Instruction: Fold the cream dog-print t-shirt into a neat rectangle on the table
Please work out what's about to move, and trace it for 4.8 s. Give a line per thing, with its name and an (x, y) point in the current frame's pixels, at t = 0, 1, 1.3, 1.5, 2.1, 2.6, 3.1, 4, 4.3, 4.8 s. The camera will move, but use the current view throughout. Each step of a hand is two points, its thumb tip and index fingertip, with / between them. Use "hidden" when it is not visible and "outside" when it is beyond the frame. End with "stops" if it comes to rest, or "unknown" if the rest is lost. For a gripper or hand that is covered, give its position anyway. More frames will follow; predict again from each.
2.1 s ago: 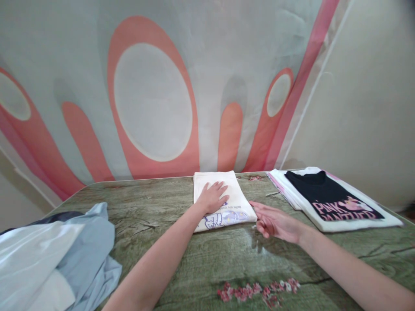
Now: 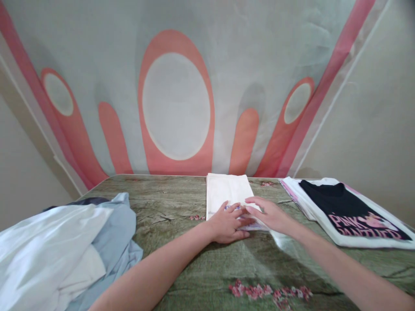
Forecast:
left hand: (250, 237)/(257, 222) (209, 220)/(212, 214) (206, 224)/(208, 216) (206, 221)/(209, 214) (210, 231)/(213, 217) (212, 223)/(213, 221) (221, 190)/(218, 182) (213, 188)/(212, 180) (238, 207)/(232, 197) unknown
right hand: (250, 208)/(245, 203) (228, 205)/(223, 198) (229, 205)/(223, 199) (229, 205)/(224, 199) (229, 205)/(224, 198) (227, 213)/(221, 199) (226, 213)/(220, 197) (240, 192)/(240, 184) (235, 198)/(233, 190) (234, 200)/(234, 190)

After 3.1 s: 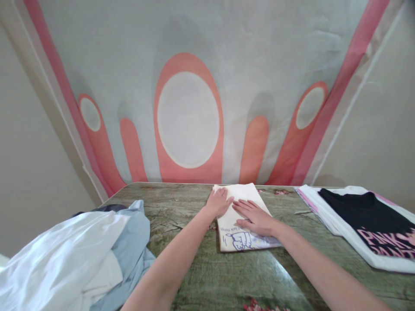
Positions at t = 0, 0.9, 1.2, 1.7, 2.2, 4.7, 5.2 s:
cream dog-print t-shirt: (244, 215) (244, 215) (244, 215) (244, 215) (244, 215) (243, 205) (246, 221)
left hand: (233, 198)/(229, 189) (224, 196)/(223, 187) (251, 216)/(244, 205) unknown
right hand: (238, 222)/(232, 206) (252, 200)/(252, 192) (247, 207)/(245, 198) (246, 209)/(246, 198) (245, 215)/(245, 203) (266, 202)/(265, 194) (279, 196)/(270, 190)

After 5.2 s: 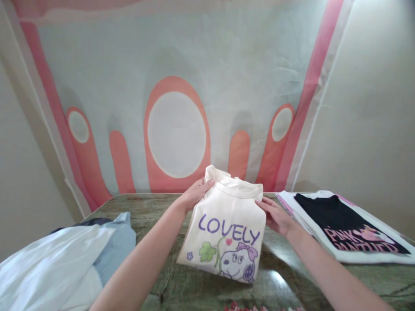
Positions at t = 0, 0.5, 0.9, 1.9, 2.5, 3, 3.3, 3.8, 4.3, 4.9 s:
cream dog-print t-shirt: (227, 227) (229, 235) (235, 245) (235, 246) (236, 244) (236, 244) (235, 243) (234, 243) (234, 242) (232, 238)
left hand: (218, 182)/(221, 183) (212, 206)/(208, 198) (208, 220)/(204, 197) (207, 205)/(203, 199) (208, 210)/(203, 203) (207, 213)/(209, 208) (207, 213)/(209, 211) (209, 213)/(210, 205) (212, 207)/(212, 208) (210, 206)/(210, 204)
right hand: (256, 203)/(250, 198) (247, 212)/(248, 203) (244, 213)/(243, 203) (241, 203)/(241, 199) (243, 207)/(241, 198) (242, 211)/(237, 203) (242, 212)/(239, 212) (242, 210)/(238, 207) (241, 203)/(237, 204) (240, 202)/(238, 203)

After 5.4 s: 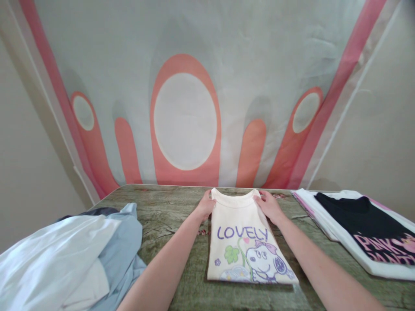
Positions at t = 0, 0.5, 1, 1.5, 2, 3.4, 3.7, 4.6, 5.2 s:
cream dog-print t-shirt: (243, 234) (244, 236) (245, 236) (245, 237) (248, 238) (249, 244) (251, 245) (249, 240) (249, 240)
left hand: (219, 201)/(214, 191) (226, 205)/(210, 189) (226, 212)/(210, 188) (226, 247)/(212, 214) (231, 264)/(222, 226) (226, 271)/(235, 257) (228, 272)/(237, 259) (290, 298)/(283, 261) (290, 301)/(296, 274)
right hand: (255, 197)/(256, 192) (258, 200)/(260, 193) (260, 200)/(262, 194) (269, 231)/(268, 220) (276, 239)/(273, 233) (301, 295)/(274, 263) (312, 310)/(281, 280) (256, 214)/(256, 201) (248, 213)/(248, 200)

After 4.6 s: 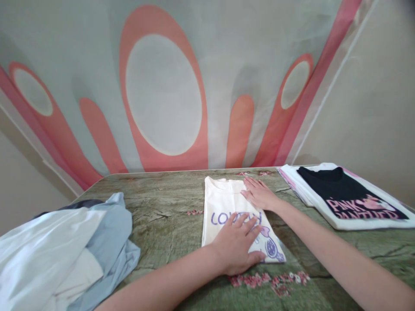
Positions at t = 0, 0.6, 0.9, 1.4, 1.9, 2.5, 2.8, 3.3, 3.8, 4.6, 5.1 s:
left hand: (269, 259)/(265, 231) (269, 261)/(275, 240) (272, 269)/(277, 242) (210, 192)/(212, 189) (207, 186)/(208, 177) (215, 238)/(221, 217) (206, 238)/(207, 218) (233, 223)/(226, 202) (223, 211)/(215, 195) (238, 216)/(230, 199) (237, 217)/(230, 199)
right hand: (243, 193)/(244, 181) (235, 193)/(236, 181) (234, 190)/(236, 180) (222, 191)/(222, 181) (220, 195)/(221, 184) (221, 195)/(221, 184) unknown

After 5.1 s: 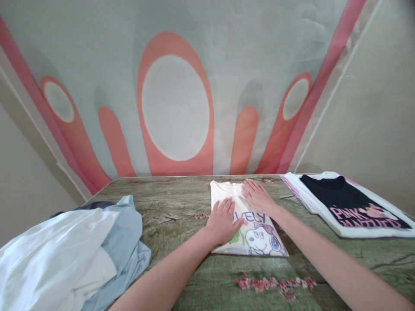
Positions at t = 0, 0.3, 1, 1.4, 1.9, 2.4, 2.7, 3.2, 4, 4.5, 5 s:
cream dog-print t-shirt: (241, 218) (241, 218) (241, 216) (232, 204) stops
left hand: (244, 220)/(236, 203) (244, 219)/(237, 203) (245, 250)/(258, 231) (219, 219)/(231, 208) (255, 242)/(248, 217) (256, 249)/(253, 222) (256, 250)/(255, 224) (256, 251)/(255, 224) (226, 213)/(229, 201) (204, 200)/(202, 195) (199, 208)/(197, 210)
right hand: (242, 193)/(243, 183) (248, 215)/(242, 201) (267, 202)/(265, 194) (267, 203)/(264, 197) (251, 231)/(243, 210) (255, 215)/(253, 199) (255, 210)/(253, 195) (252, 187)/(255, 179) (240, 212)/(241, 198) (251, 211)/(254, 200) (245, 241)/(234, 235)

